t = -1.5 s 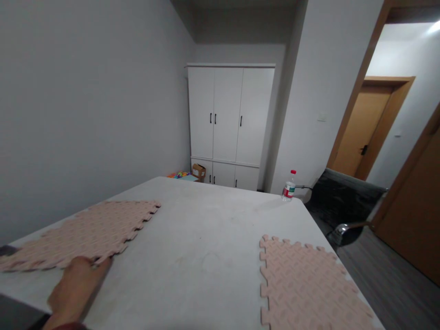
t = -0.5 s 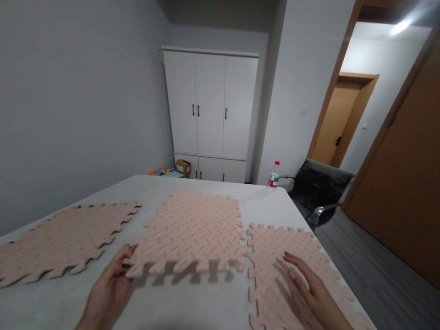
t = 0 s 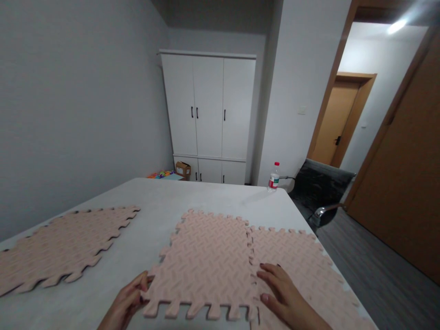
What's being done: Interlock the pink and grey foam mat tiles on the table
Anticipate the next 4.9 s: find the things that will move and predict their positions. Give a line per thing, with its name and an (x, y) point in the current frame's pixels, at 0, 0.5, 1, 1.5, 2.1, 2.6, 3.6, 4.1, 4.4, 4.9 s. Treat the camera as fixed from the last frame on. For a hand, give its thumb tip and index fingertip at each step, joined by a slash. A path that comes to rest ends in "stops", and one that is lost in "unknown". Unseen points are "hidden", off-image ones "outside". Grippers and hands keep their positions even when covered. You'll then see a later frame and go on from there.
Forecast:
pink foam mat tile: (208, 257) (206, 266) (206, 271) (207, 272) (204, 267) stops
pink foam mat tile: (63, 243) (63, 243) (63, 243) (63, 243) (63, 243) (63, 243) (63, 243) (177, 228) (221, 222) (272, 215)
left hand: (145, 293)/(142, 294) (147, 297)/(139, 308) (138, 312)/(144, 298) (168, 305)/(164, 282) (252, 299)/(253, 271) (260, 313)/(259, 281) unknown
right hand: (267, 297)/(260, 275) (270, 300)/(261, 287) (269, 303)/(261, 289) (270, 299)/(262, 282) (246, 232)/(246, 220) (240, 242)/(244, 230) unknown

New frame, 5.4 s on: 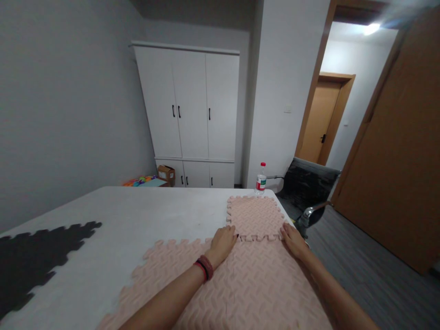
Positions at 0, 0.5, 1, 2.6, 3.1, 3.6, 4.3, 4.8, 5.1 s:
dark grey foam mat tile: (31, 262) (31, 262) (31, 262) outside (187, 201) (195, 219) stops
left hand: (238, 237)/(235, 232) (239, 241)/(237, 234) (242, 242)/(248, 232) (6, 296)/outside (150, 234)/(151, 233) (155, 238)/(159, 238) (166, 239)/(164, 237) (171, 241)/(166, 236) (172, 241)/(166, 235)
right hand: (282, 229)/(282, 224) (285, 233)/(287, 225) (282, 233)/(285, 224) (251, 240)/(256, 224) (229, 213)/(230, 206) (231, 230)/(225, 227) (217, 237)/(216, 233) (182, 240)/(189, 223) (193, 231)/(197, 219)

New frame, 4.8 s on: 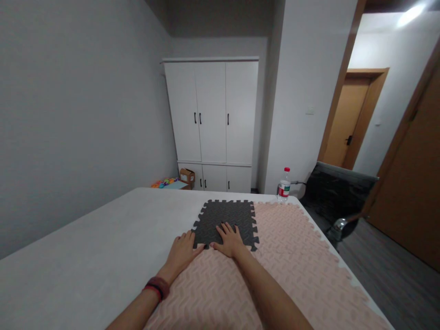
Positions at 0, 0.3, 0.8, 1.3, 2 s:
right hand: (212, 244)/(217, 227) (222, 236)/(224, 223) (243, 214)/(248, 210) (242, 209)/(249, 203) (236, 240)/(242, 228)

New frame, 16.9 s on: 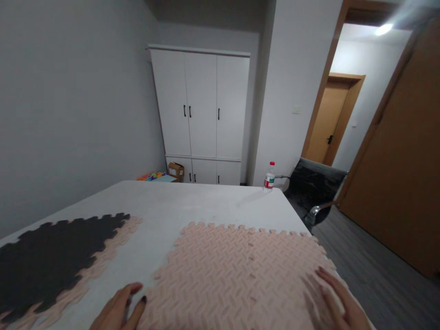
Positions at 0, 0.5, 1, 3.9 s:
dark grey foam mat tile: (54, 257) (54, 257) (54, 257) (272, 209)

